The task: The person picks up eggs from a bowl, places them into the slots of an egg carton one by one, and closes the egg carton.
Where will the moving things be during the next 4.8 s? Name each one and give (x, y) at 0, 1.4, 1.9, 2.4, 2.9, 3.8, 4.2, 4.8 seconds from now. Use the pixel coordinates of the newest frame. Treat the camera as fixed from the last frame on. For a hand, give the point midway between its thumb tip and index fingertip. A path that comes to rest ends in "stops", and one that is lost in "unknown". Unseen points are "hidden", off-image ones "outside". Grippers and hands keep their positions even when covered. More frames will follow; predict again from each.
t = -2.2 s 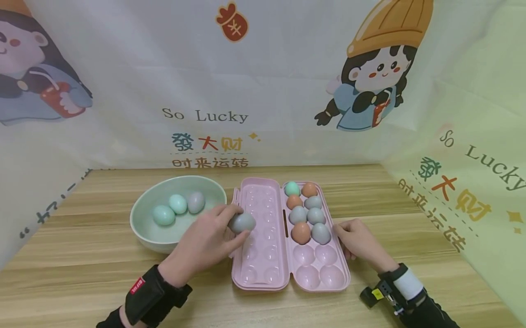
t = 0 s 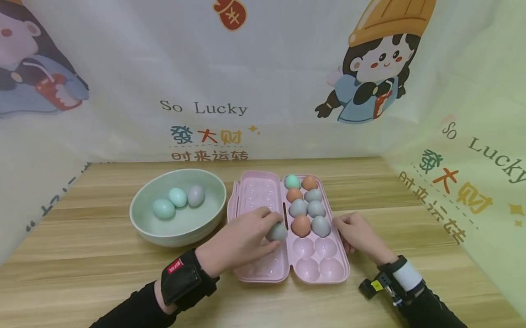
gray egg: (277, 232) (303, 245) stops
left hand: (273, 229) (282, 224) (180, 195) (173, 208) stops

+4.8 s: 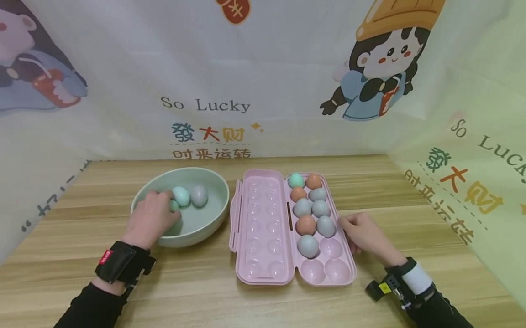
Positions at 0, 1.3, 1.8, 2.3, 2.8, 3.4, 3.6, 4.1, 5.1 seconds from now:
mint green egg: (173, 207) (174, 206) (178, 200) (183, 189) (190, 190) (199, 190) (204, 192) (217, 195) (237, 206)
left hand: (174, 207) (176, 207) (181, 197) (187, 184) (195, 184) (203, 186) (207, 187) (218, 191) (238, 200)

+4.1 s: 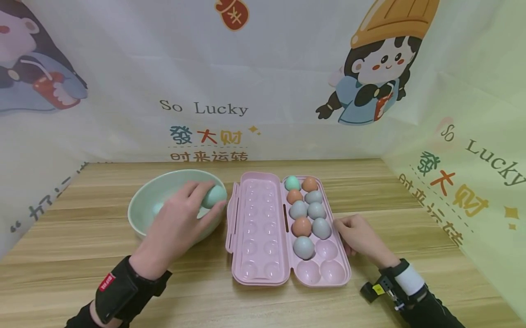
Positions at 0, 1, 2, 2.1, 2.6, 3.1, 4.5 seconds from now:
mint green egg: (215, 196) (234, 207) (262, 213) (267, 214) (287, 217) (304, 224) hidden
left hand: (216, 192) (235, 202) (261, 210) (266, 212) (284, 215) (299, 223) (320, 242)

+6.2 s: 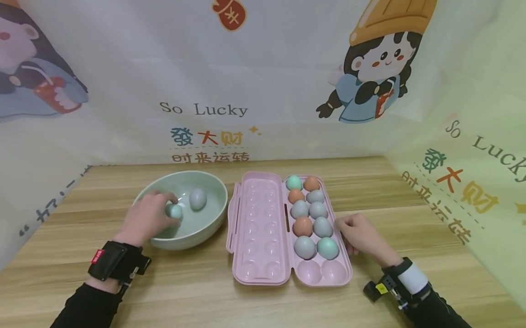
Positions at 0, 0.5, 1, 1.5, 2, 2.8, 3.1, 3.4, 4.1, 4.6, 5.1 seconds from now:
mint green egg: (173, 212) (177, 209) (178, 209) (177, 208) (177, 208) (176, 199) (178, 197) (181, 194) (186, 187) (193, 190) (212, 201)
left hand: (177, 208) (180, 206) (179, 206) (180, 204) (181, 205) (182, 197) (185, 194) (187, 190) (191, 185) (198, 187) (216, 196)

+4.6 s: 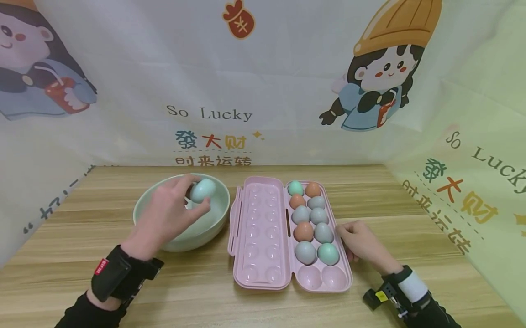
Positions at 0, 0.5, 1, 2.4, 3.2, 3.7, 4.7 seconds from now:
mint green egg: (203, 190) (221, 201) (234, 211) (256, 230) (279, 245) (308, 264) (309, 275)
left hand: (202, 189) (219, 199) (233, 209) (252, 229) (272, 242) (295, 255) (274, 219)

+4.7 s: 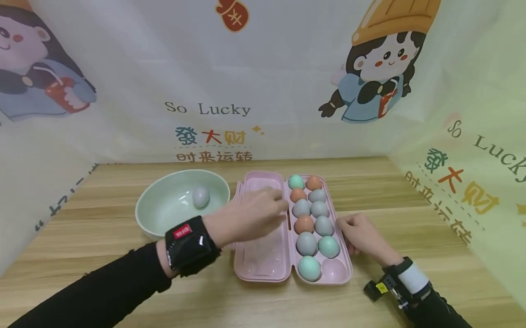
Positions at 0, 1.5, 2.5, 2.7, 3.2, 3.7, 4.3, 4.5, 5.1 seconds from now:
gray egg: (201, 197) (201, 197) (202, 202) (201, 203) (197, 206) (195, 198) (187, 177) (189, 176) (200, 175)
left hand: (273, 213) (190, 196) (196, 212) (198, 212) (194, 212) (195, 199) (192, 177) (195, 175) (202, 172)

